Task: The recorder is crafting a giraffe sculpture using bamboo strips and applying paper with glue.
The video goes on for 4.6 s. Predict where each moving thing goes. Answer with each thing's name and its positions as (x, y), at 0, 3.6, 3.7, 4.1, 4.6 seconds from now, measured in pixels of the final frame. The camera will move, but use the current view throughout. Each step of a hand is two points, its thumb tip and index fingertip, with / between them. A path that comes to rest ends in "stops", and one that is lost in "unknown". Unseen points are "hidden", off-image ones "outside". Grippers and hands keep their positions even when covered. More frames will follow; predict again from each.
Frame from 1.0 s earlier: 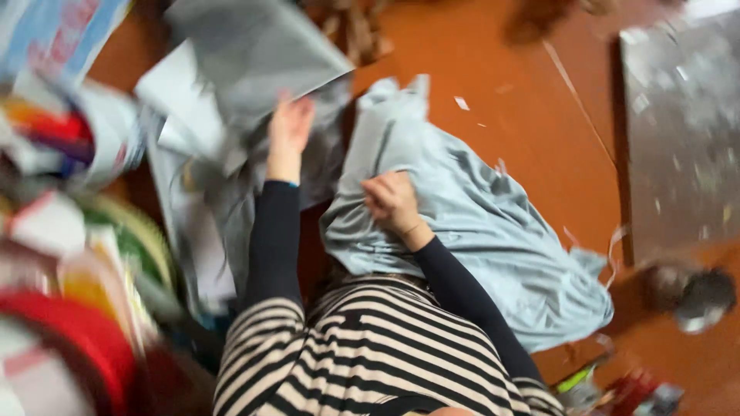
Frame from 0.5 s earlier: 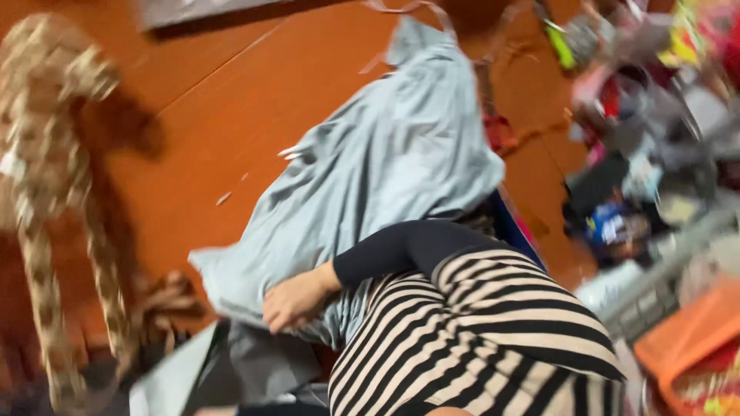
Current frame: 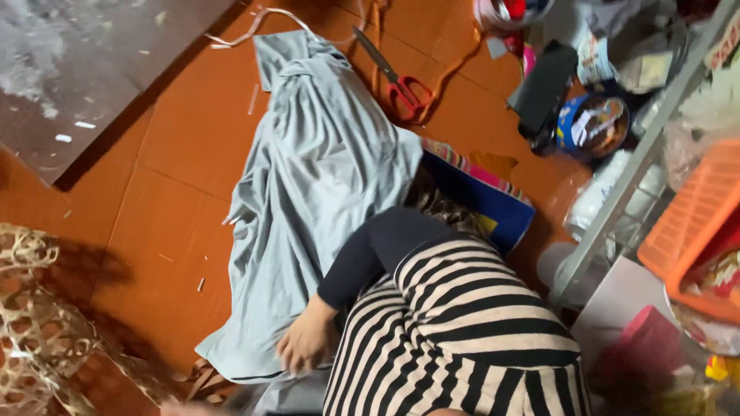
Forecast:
left hand: (168, 366)/(151, 363) (360, 110)/(361, 87) (359, 111)/(360, 87) (359, 112)/(360, 90) (364, 107)/(364, 84)

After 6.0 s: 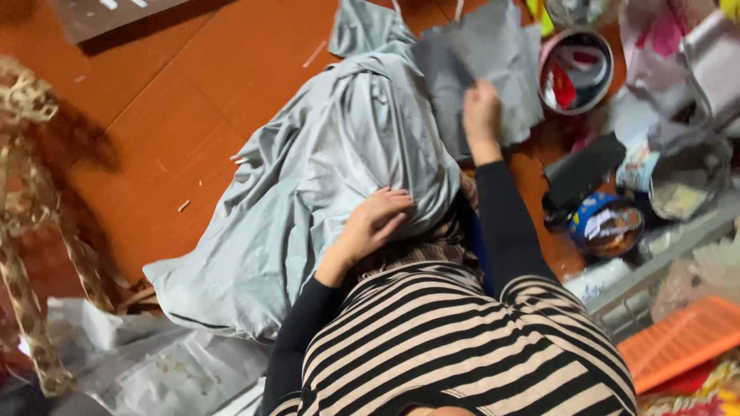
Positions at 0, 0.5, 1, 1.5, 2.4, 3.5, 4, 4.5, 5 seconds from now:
paint-stained brown wooden board: (127, 12) (127, 12) (127, 12) outside (188, 52) (170, 53) stops
stack of small grey paper sheets: (480, 75) (459, 74) (459, 65) (459, 65) (459, 65) (459, 65) (459, 65) (459, 65) (464, 70)
left hand: (399, 217)/(406, 202) (217, 158)/(221, 149) (177, 80)/(157, 72) (127, 65)/(118, 61) (201, 190)/(189, 187) (236, 176)/(230, 167) (250, 180)/(245, 173) stops
right hand: (474, 86)/(476, 79) (472, 45)/(468, 40) outside (388, 3)/outside (379, 12)/(398, 13) (399, 63)/(418, 47) unknown

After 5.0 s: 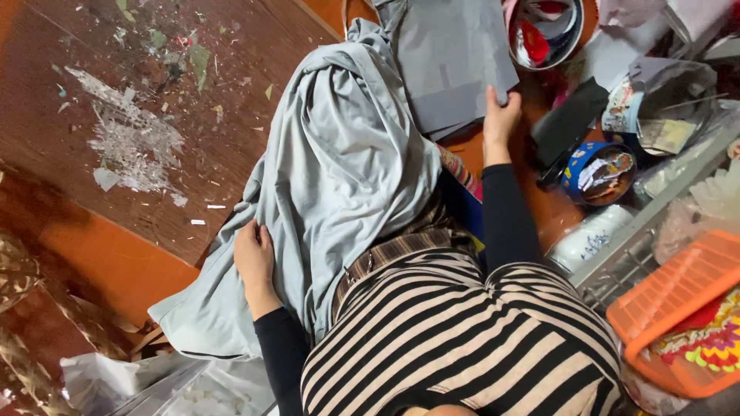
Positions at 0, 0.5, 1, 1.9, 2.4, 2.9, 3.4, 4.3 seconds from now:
stack of small grey paper sheets: (453, 69) (445, 74) (434, 76) (466, 67) (236, 77) (220, 140) (228, 147) (161, 217)
stained pale notched paper: hidden hidden hidden (465, 54) (239, 62) (180, 153) (180, 153) (98, 185)
left hand: (263, 226)/(256, 220) (277, 229)/(267, 220) (276, 227)/(264, 217) (256, 230)/(243, 216) (242, 196)/(245, 181) (244, 190)/(229, 183) (241, 206)/(224, 198) (144, 225)/(132, 220)
right hand: (490, 87)/(506, 89) (494, 84)/(499, 81) (482, 84)/(478, 61) (535, 48)/(538, 35) (272, 94)/(243, 89) (267, 208)/(244, 195) (352, 403)/outside (349, 29)/(366, 11)

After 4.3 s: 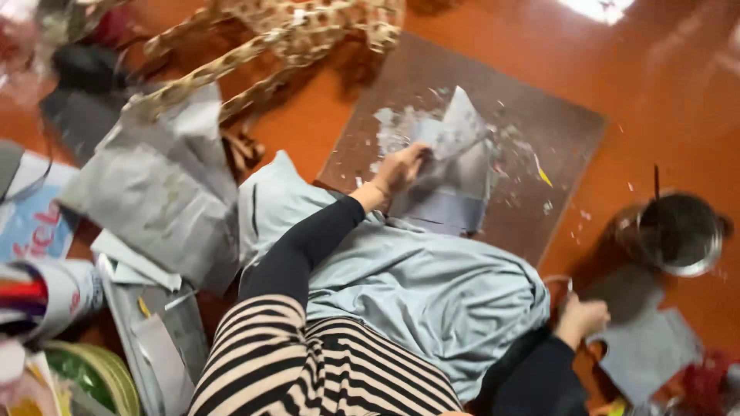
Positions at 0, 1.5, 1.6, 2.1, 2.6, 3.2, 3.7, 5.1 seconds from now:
stack of small grey paper sheets: (445, 179) (431, 139) (459, 117) (527, 160) (529, 139) (531, 154) stops
stained pale notched paper: (457, 127) (553, 150) (550, 151) (617, 202) (610, 204) (534, 179) (491, 176) (549, 180)
left hand: (420, 156)/(425, 148) (395, 113)/(399, 102) (415, 101)/(419, 87) (483, 142)/(481, 138) (474, 144)/(471, 146) (467, 190)/(461, 169) (447, 170)/(461, 172) (460, 194)/(464, 187)
right hand: (571, 289)/(589, 302) (506, 175)/(509, 169) (521, 169)/(523, 166) (615, 233)/(614, 239) (610, 231)/(609, 237) (492, 210)/(496, 200) (486, 209)/(487, 200) (595, 221)/(598, 223)

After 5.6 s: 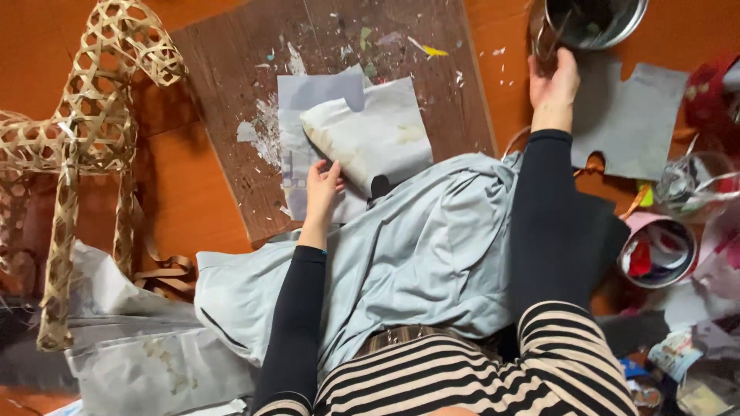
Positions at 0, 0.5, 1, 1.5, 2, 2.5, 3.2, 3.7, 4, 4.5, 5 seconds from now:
steel glue pot: (586, 17) (482, 6) (430, 12) stops
wooden glue applicator sticks: (468, 34) (468, 34) (468, 34) (425, 53) (410, 80) (352, 126) (297, 136) (357, 168) (347, 145) (330, 120) (283, 175)
stained pale notched paper: (370, 136) (331, 150) (318, 170) (326, 151) (310, 152) (296, 141) (302, 138) (301, 133) (300, 132) (306, 131) (306, 129)
left hand: (339, 164)/(329, 159) (320, 175)/(316, 166) (298, 187)/(293, 173) (311, 165)/(313, 175) (304, 165)/(297, 162) (297, 166)/(285, 159) (295, 171)/(284, 170) (294, 171)/(288, 167) (292, 172)/(287, 166) (295, 172)/(292, 166) (295, 169)/(294, 163)
right hand: (563, 48)/(558, 41) (500, 50)/(494, 50) (522, 12)/(520, 1) (443, 67)/(460, 54) (459, 89)/(467, 85) (411, 126)/(398, 122) (365, 145)/(349, 119) (416, 194)/(404, 169) (403, 166)/(392, 142) (383, 143)/(366, 116) (342, 170)/(321, 157)

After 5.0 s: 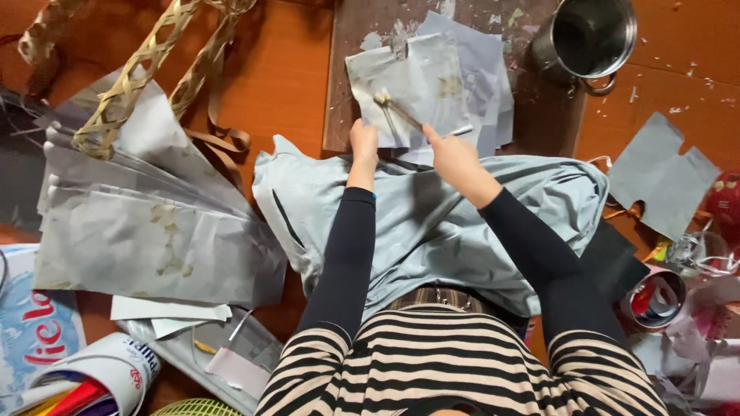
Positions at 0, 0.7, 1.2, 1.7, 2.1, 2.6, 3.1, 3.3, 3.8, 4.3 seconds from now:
wooden glue applicator sticks: (404, 116) (393, 154) (404, 113) (441, 97) (379, 116) (386, 81) (509, 64) (581, 23) (589, 59) (589, 59)
left hand: (373, 122)/(373, 117) (364, 116)/(372, 116) (363, 119)/(369, 117) (363, 119)/(369, 116) (365, 117)/(371, 117) (368, 122)/(372, 121) (364, 118)/(367, 118) (365, 119)/(367, 115) (366, 117)/(364, 110) (367, 107)/(363, 105)
right hand: (439, 139)/(426, 119) (425, 195)/(417, 169) (440, 143)/(434, 131) (461, 133)/(458, 127) (417, 149)/(408, 125) (410, 110)/(403, 103) (507, 80)/(501, 76) (567, 57)/(554, 52) (475, 65)/(475, 43) (467, 86)/(463, 79)

